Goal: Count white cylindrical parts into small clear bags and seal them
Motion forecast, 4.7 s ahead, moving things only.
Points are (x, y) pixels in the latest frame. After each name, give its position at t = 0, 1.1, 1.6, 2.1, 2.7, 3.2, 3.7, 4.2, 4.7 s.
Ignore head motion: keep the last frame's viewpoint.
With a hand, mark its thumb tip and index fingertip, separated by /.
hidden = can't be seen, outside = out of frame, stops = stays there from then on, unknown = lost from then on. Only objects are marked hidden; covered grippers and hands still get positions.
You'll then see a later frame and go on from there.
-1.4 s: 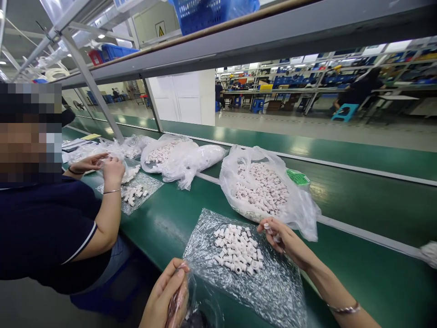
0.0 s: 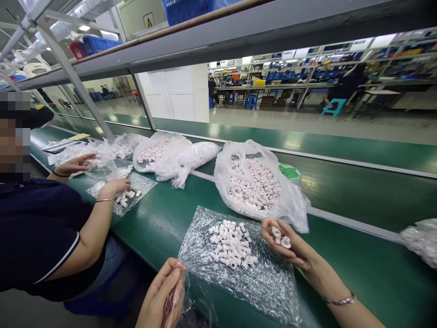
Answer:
handful of white cylindrical parts: hidden hidden (249, 253) (259, 252) (272, 245) (253, 264) (266, 248) (249, 253) (266, 244)
left hand: (181, 264)/(184, 273) (192, 274)/(194, 286) (180, 262)/(181, 277) (185, 262)/(186, 273) (184, 263)/(185, 274) (183, 263)/(186, 274) (182, 263)/(184, 277) (182, 262)/(185, 271) (180, 264)/(183, 272)

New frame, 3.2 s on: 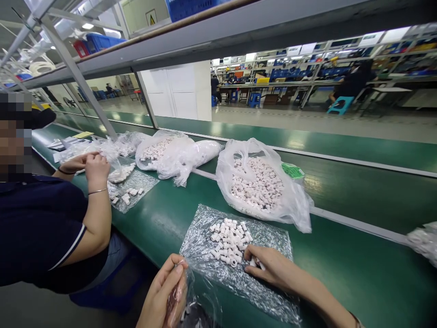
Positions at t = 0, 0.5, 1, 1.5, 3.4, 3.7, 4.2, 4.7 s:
small clear plastic bag: (198, 302) (197, 302) (196, 294) (195, 299) outside (222, 325) (213, 313) (212, 307)
handful of white cylindrical parts: (255, 262) (268, 247) (251, 252) (267, 243) hidden hidden hidden hidden
left hand: (185, 260)/(187, 271) (183, 260)/(185, 274) (184, 259)/(186, 268) (181, 261)/(184, 269) (193, 306)/(197, 308) (220, 296)/(222, 302) (210, 282)/(210, 294) (207, 279)/(205, 291)
right hand: (247, 270)/(248, 264) (263, 235)/(257, 243) (246, 253)/(245, 250) (261, 228)/(260, 245) outside (253, 229)/(250, 228) (253, 228)/(252, 231) (253, 218)/(248, 221)

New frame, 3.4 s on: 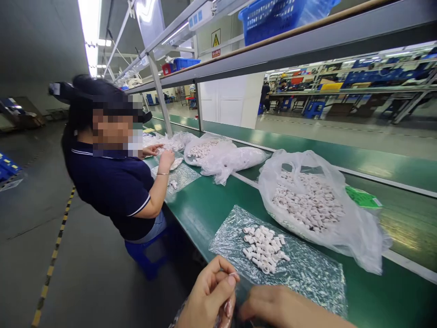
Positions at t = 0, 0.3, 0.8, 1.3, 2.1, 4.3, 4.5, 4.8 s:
small clear plastic bag: (231, 308) (260, 304) (251, 292) (250, 288) (252, 289) (234, 296) (221, 285) (227, 283)
handful of white cylindrical parts: hidden hidden (299, 242) (298, 237) (310, 250) hidden hidden hidden
left hand: (238, 273)/(237, 282) (262, 278)/(259, 290) (251, 267)/(247, 280) (249, 262)/(242, 276) (248, 261)/(243, 274) (242, 264)/(239, 272) (227, 257)/(225, 265) (220, 249)/(220, 257)
right hand: (261, 311)/(248, 305) (298, 245)/(293, 244) (298, 244)/(295, 248) (299, 235)/(291, 237) (301, 231)/(294, 242) unknown

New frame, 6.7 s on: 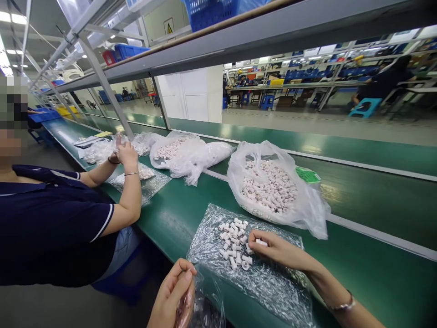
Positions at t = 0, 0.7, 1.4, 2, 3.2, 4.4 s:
small clear plastic bag: (203, 301) (203, 302) (203, 306) (193, 310) (207, 296) (209, 294)
handful of white cylindrical parts: (261, 242) (270, 247) (253, 254) hidden hidden hidden
handful of white cylindrical parts: hidden hidden hidden hidden (252, 234) (264, 240)
left hand: (193, 266)/(196, 275) (193, 266)/(196, 275) (193, 266)/(197, 275) (197, 271)/(198, 277) (197, 261)/(198, 270) (201, 259)/(203, 270)
right hand: (251, 242)/(255, 251) (260, 233)/(260, 246) (245, 254)/(254, 265) (180, 322)/outside (252, 232)/(250, 237) (257, 228)/(251, 238)

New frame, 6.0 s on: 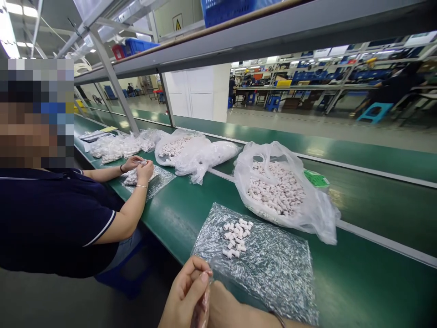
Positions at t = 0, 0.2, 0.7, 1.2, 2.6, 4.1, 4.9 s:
small clear plastic bag: (206, 301) (196, 290) (202, 290) (201, 289) (202, 292) (207, 289) (203, 287)
left hand: (209, 269)/(207, 277) (190, 260)/(191, 269) (192, 258)/(194, 267) (192, 258)/(195, 266) (202, 263)/(203, 274) (200, 256)/(199, 268) (197, 255)/(195, 268)

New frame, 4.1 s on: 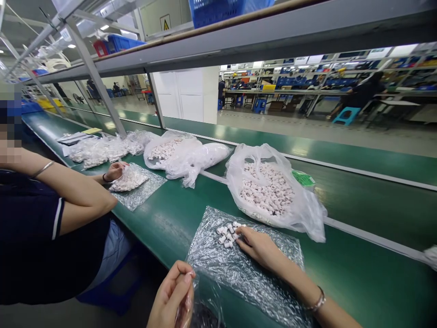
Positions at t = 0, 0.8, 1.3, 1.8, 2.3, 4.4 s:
handful of white cylindrical parts: hidden hidden hidden (243, 231) (247, 229) (227, 229)
left hand: (195, 268)/(194, 280) (191, 268)/(189, 281) (190, 269)/(190, 282) (197, 277)/(197, 288) (198, 269)/(197, 283) unknown
right hand: (239, 240)/(239, 237) (239, 239)/(237, 246) (232, 238)/(233, 239) (175, 311)/(173, 326) (247, 231)/(246, 228) (226, 231)/(226, 229)

